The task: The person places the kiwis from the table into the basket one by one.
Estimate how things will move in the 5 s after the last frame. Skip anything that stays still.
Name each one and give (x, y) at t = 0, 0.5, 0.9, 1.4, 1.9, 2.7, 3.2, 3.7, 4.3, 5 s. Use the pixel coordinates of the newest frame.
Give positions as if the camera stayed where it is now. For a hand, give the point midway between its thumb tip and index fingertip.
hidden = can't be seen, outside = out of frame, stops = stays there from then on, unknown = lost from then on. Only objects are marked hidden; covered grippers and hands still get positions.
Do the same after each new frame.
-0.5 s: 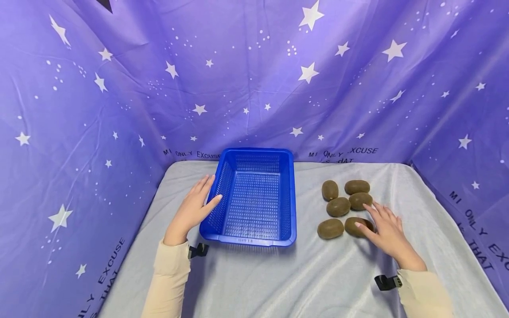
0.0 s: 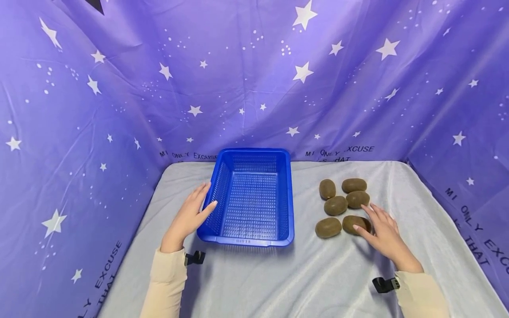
right hand: (364, 216) (364, 218) (365, 219) (366, 220) (362, 221) (363, 224) (365, 224) (366, 225) (364, 227) (366, 223)

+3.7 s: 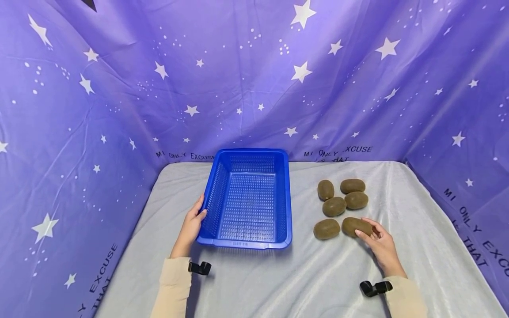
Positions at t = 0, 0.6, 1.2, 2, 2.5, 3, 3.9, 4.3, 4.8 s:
brown kiwi: (357, 228) (356, 230) (358, 225) (346, 219) (335, 216) (323, 212) (309, 208) (301, 206) (287, 207)
right hand: (364, 227) (362, 228) (365, 224) (353, 218) (342, 215) (331, 210) (316, 206) (307, 204) (292, 205)

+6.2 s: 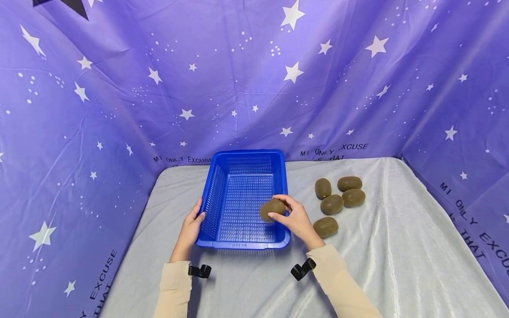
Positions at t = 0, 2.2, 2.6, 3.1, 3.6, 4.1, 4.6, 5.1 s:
brown kiwi: (273, 210) (235, 205) stops
right hand: (275, 206) (322, 221) (332, 219) (332, 223) (332, 225) (330, 226) stops

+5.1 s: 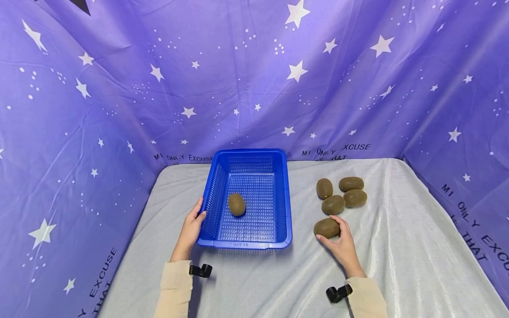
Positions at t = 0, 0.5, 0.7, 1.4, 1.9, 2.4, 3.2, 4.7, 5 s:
brown kiwi: (327, 229) (327, 229) (327, 228) (324, 227) (321, 225) (318, 220) (310, 211) (276, 215) (275, 217)
right hand: (329, 228) (330, 228) (330, 227) (326, 226) (324, 224) (321, 219) (313, 211) (275, 217) (276, 218)

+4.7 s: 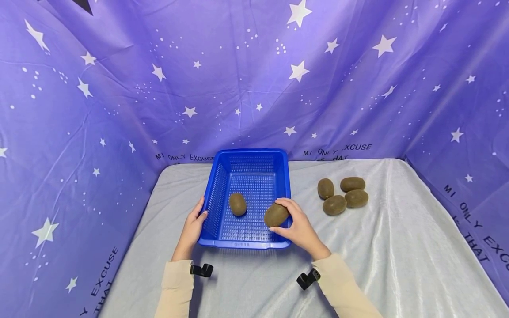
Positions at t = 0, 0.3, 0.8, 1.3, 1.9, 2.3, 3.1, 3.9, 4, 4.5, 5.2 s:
brown kiwi: (277, 215) (276, 217) (251, 219) stops
right hand: (277, 217) (277, 218) (291, 215) (312, 216) (340, 215) (348, 215) (340, 206) (336, 203) stops

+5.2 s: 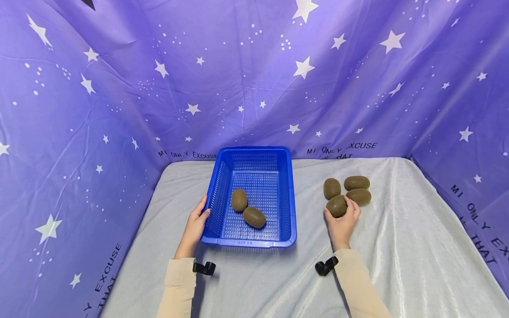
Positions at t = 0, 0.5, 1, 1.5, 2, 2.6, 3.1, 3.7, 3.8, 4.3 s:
brown kiwi: (337, 206) (332, 206) (325, 205) (316, 204) (307, 203) (296, 203) (290, 205) (287, 205) (281, 207) (275, 221)
right hand: (339, 203) (334, 203) (326, 203) (318, 203) (308, 203) (298, 203) (292, 205) (289, 207) (289, 206) (294, 206)

